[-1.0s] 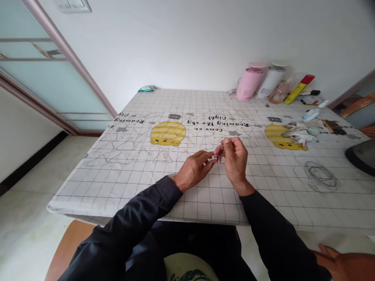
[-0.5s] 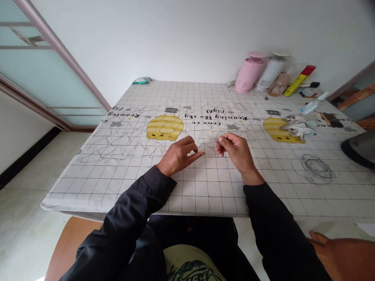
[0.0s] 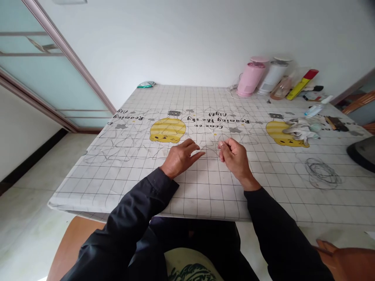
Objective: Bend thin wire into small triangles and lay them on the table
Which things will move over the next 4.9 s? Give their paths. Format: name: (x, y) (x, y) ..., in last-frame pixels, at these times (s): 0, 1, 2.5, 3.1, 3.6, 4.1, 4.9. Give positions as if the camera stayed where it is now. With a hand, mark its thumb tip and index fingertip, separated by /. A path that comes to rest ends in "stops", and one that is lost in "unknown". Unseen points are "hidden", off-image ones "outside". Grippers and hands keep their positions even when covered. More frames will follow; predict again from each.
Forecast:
thin silver wire: (212, 148) (211, 146) (206, 156) (203, 157) (201, 156) (202, 157) (205, 150)
left hand: (204, 152)/(199, 151) (200, 139)/(203, 141) (205, 162)/(204, 167) (202, 158)/(202, 164) (199, 157)/(201, 164) (203, 158)/(203, 165) (201, 147)/(203, 151)
right hand: (219, 141)/(220, 150) (217, 143)/(217, 149) (210, 151)/(203, 152) (212, 157)/(201, 157) (207, 157)/(196, 153) (209, 160)/(198, 159) (213, 150)/(208, 149)

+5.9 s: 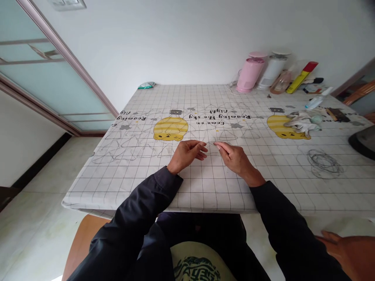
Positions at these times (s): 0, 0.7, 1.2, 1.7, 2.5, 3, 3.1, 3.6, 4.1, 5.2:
thin silver wire: (211, 144) (208, 145) (211, 146) (212, 144) (229, 143) (252, 147) (255, 148) (260, 150) (265, 147) (292, 153)
left hand: (207, 142)/(207, 147) (201, 145)/(203, 149) (206, 151)/(208, 157) (208, 148)/(207, 145) (203, 145)/(202, 143) (203, 146)/(203, 143) (203, 146)/(203, 144) (201, 144)/(201, 142) (203, 146)/(203, 146) (242, 158)/(238, 155)
right hand: (218, 148)/(212, 144) (216, 152)/(209, 146) (219, 149)/(211, 145) (220, 149)/(212, 145) (262, 146)/(259, 148) (321, 152)/(315, 152) (337, 160)/(334, 161) (353, 161)/(346, 164) outside/(371, 147) (374, 137)/outside

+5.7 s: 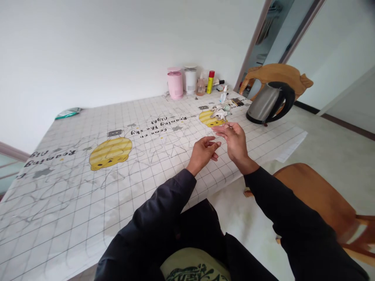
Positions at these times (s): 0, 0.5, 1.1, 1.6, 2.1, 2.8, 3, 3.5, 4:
thin silver wire: (221, 136) (216, 137) (217, 144) (217, 145) (230, 153) (197, 146) (165, 145) (140, 145) (144, 153)
left hand: (222, 142)/(217, 139) (212, 139)/(215, 143) (208, 144)/(210, 152) (209, 147)/(207, 157) (216, 158)/(216, 160) (190, 150)/(191, 149) (156, 144)/(164, 146) (128, 148)/(138, 148) (141, 155)/(152, 155)
right hand: (226, 121)/(224, 126) (223, 126)/(221, 129) (224, 135)/(223, 140) (224, 138)/(227, 143) (242, 150)/(244, 154) (202, 130)/(203, 136) (167, 132)/(168, 138) (147, 137)/(146, 143) (149, 152)/(144, 146)

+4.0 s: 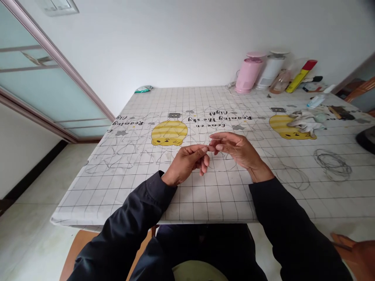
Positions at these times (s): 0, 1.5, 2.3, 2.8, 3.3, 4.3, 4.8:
thin silver wire: (210, 147) (203, 147) (212, 145) (214, 147) (211, 146) (212, 145) (219, 147)
left hand: (210, 148)/(216, 151) (201, 150)/(203, 153) (201, 142)/(202, 145) (201, 145)/(203, 149) (204, 146)/(201, 154) (204, 143)/(205, 150) (213, 149)/(220, 161)
right hand: (216, 147)/(211, 138) (219, 147)/(209, 144) (225, 138)/(221, 150) (229, 135)/(226, 144) (222, 138)/(217, 142) (222, 141)/(217, 139) (230, 136)/(223, 134)

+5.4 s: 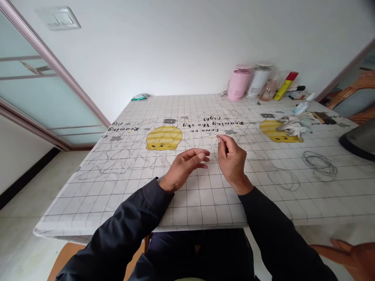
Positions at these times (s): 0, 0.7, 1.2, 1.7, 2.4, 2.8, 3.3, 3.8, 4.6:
thin silver wire: (214, 145) (199, 148) (200, 148) (201, 150) (203, 150) (205, 151) stops
left hand: (205, 153)/(208, 153) (193, 142)/(194, 142) (189, 138)/(195, 143) (196, 150)/(201, 150) (196, 153)/(203, 151) (199, 155)/(206, 154) (198, 156)/(206, 150) (199, 160)/(207, 154) (203, 150)/(201, 155)
right hand: (221, 140)/(215, 137) (203, 151)/(203, 150) (207, 149)/(203, 151) (206, 152)/(204, 155) (207, 151)/(209, 157) (209, 151)/(211, 157) (206, 149)/(208, 156) (207, 151)/(210, 159) (213, 146)/(214, 148)

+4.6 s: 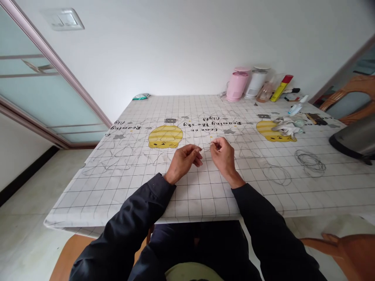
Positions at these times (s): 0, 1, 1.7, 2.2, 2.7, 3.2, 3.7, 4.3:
left hand: (203, 148)/(201, 152) (202, 153)/(197, 153) (199, 143)/(199, 146) (195, 142)/(193, 142) (192, 148)/(197, 146) (198, 153)/(198, 147) (199, 152)/(199, 150) (193, 147)/(193, 152)
right hand: (212, 144)/(213, 146) (204, 146)/(203, 149) (202, 153)/(198, 152) (206, 147)/(205, 150) (210, 143)/(208, 146) (211, 143)/(209, 145) (211, 144)/(207, 146) (211, 146)/(206, 147)

